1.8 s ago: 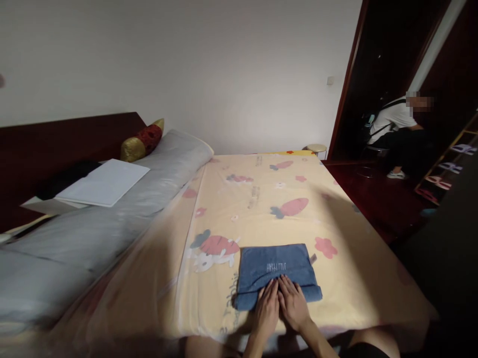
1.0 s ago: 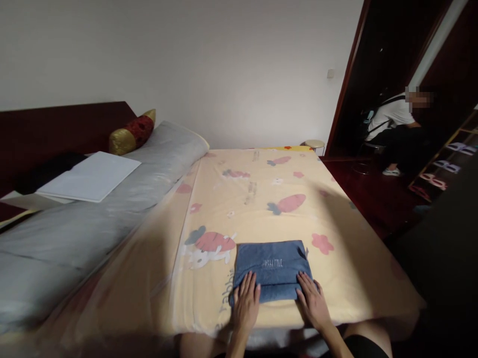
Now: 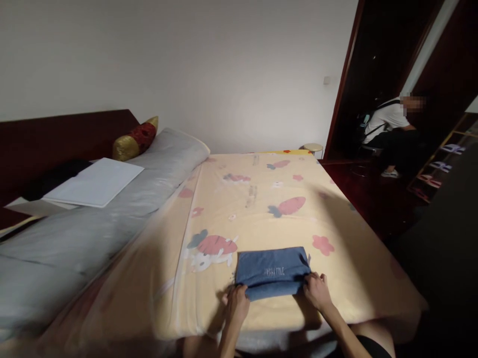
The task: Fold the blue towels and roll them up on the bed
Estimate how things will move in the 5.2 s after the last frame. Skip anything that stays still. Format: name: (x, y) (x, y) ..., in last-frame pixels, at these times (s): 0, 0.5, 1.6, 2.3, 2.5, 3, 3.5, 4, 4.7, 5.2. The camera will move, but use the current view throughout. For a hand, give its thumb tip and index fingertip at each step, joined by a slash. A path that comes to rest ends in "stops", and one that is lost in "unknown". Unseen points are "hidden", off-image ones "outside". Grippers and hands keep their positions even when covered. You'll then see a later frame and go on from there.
left hand: (240, 296)/(248, 287) (259, 290)/(261, 274) (267, 283)/(268, 269) (257, 267)/(255, 255) (251, 267)/(248, 255) (241, 297)/(245, 282) (240, 291)/(246, 279) (265, 282)/(265, 267) (251, 274)/(250, 262) (240, 278)/(241, 266)
right hand: (308, 283)/(305, 283) (294, 285)/(293, 269) (285, 278)/(286, 265) (287, 266)/(290, 254) (293, 265)/(296, 253) (308, 289)/(301, 274) (306, 280)/(302, 275) (283, 276)/(281, 264) (288, 268)/(288, 259) (299, 269)/(296, 257)

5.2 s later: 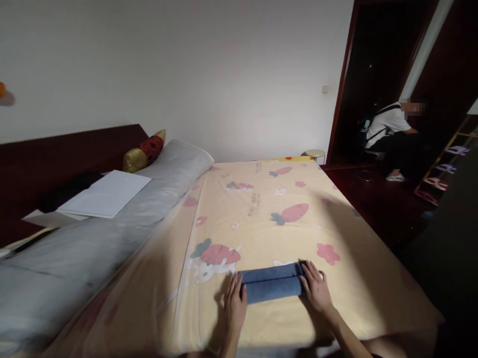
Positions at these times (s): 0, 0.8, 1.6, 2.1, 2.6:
gray-blue towel with white lettering: (273, 282) (276, 285) (277, 282) (292, 279) (312, 301)
left hand: (243, 289)/(245, 276) (251, 296)/(255, 278) (250, 295)/(253, 275) (276, 304)/(272, 289) unknown
right hand: (304, 280)/(301, 267) (304, 285)/(296, 269) (306, 289)/(301, 270) (303, 277)/(299, 256) (325, 301)/(327, 288)

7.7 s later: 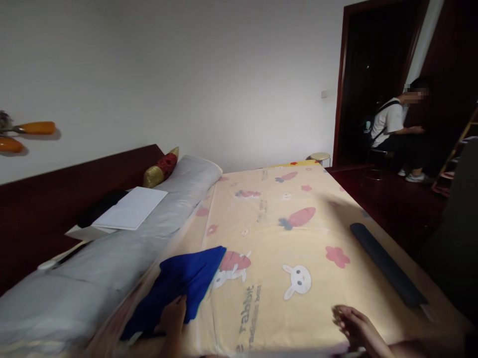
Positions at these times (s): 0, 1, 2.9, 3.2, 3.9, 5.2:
royal blue towel: hidden (306, 319) (278, 351) (292, 326) (287, 259) (293, 286)
right hand: (344, 308)/(338, 310) (312, 298)/(311, 287) (383, 321)/(385, 315) (372, 278)/(365, 272) (372, 273)/(358, 256) (399, 327)/(385, 305)

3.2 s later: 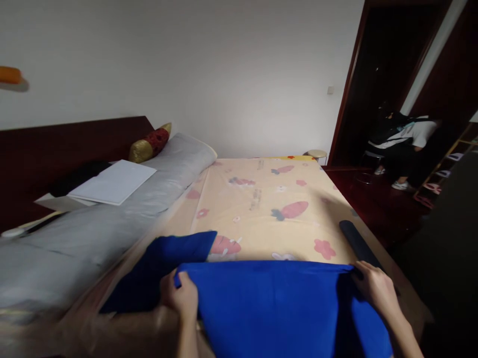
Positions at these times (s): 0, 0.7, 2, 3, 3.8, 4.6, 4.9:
royal blue towel: (276, 308) (277, 248) (279, 273) (281, 278) (280, 274) stops
right hand: (357, 270)/(351, 264) (355, 266)/(344, 250) (370, 313)/(361, 294) (338, 247)/(332, 238) (340, 236)/(334, 235) (306, 245)/(309, 236) (319, 245)/(326, 237)

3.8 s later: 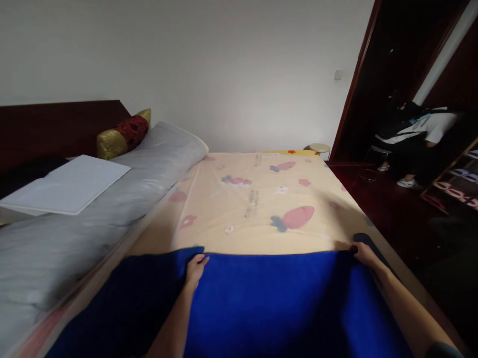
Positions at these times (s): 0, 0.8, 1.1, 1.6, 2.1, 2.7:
left hand: (208, 251)/(207, 256) (242, 271)/(239, 257) (224, 273)/(219, 260) (223, 316)/(214, 300) (281, 324)/(278, 299) (272, 326)/(268, 302)
right hand: (357, 255)/(349, 252) (316, 267)/(318, 254) (332, 266)/(339, 255) (344, 309)/(350, 289) (295, 326)/(294, 302) (307, 325)/(308, 301)

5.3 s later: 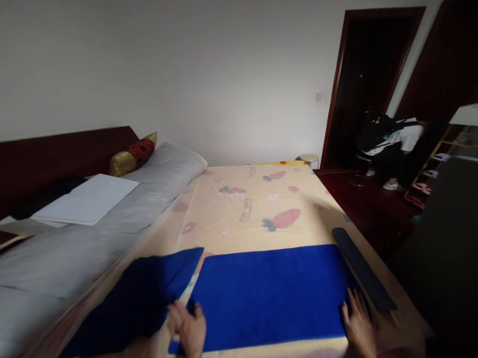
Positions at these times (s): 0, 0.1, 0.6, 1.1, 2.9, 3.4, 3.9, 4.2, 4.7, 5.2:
royal blue towel: (270, 295) (270, 295) (270, 295) (270, 295) (270, 295) (270, 295) (273, 279) (270, 279) (262, 274) (245, 311)
left hand: (206, 295)/(189, 288) (225, 291)/(214, 279) (250, 293)/(247, 278) (266, 278)/(267, 264) (273, 283)/(273, 267) (271, 256)/(273, 253) (270, 252)/(271, 250) (273, 243)/(269, 242) (215, 230)/(215, 226) (197, 231)/(200, 225)
right hand: (345, 305)/(349, 290) (344, 305)/(349, 290) (341, 305)/(345, 289) (284, 275)/(282, 263) (271, 318)/(268, 301) unknown

